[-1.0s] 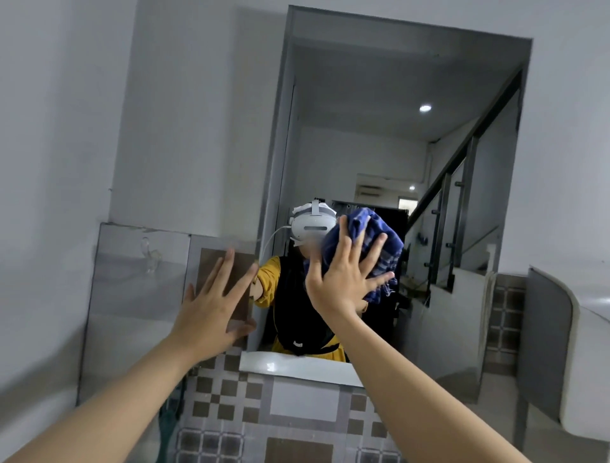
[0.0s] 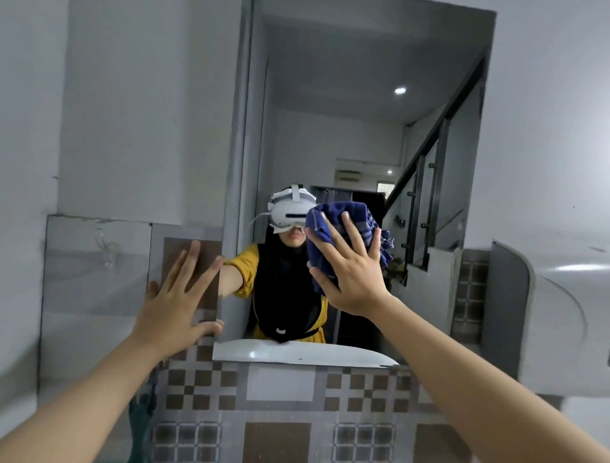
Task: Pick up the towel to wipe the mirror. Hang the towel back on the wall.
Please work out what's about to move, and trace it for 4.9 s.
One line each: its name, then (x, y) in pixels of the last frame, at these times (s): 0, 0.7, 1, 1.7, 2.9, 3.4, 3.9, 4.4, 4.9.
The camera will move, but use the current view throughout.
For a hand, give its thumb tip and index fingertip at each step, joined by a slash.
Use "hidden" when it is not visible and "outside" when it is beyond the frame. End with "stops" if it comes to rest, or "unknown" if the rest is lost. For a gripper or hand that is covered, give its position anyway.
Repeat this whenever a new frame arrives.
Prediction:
blue plaid towel: (346, 241) (410, 311) (338, 294) (301, 304) (256, 333) (107, 385) (76, 398) (72, 357) (99, 265)
left hand: (225, 329)/(216, 253) (222, 332)/(216, 256) (224, 327)/(216, 257) (214, 358)/(199, 289) (186, 331)/(180, 278) (90, 326)/(102, 332) (68, 362)/(54, 347) (52, 305)/(63, 284) (73, 227)/(83, 217)
right hand: (312, 265)/(310, 226) (385, 290)/(421, 277) (299, 280)/(332, 258) (273, 327)/(266, 299) (216, 345)/(247, 308) (113, 343)/(131, 309) (105, 337)/(127, 307) (108, 295)/(99, 285) (90, 223)/(103, 209)

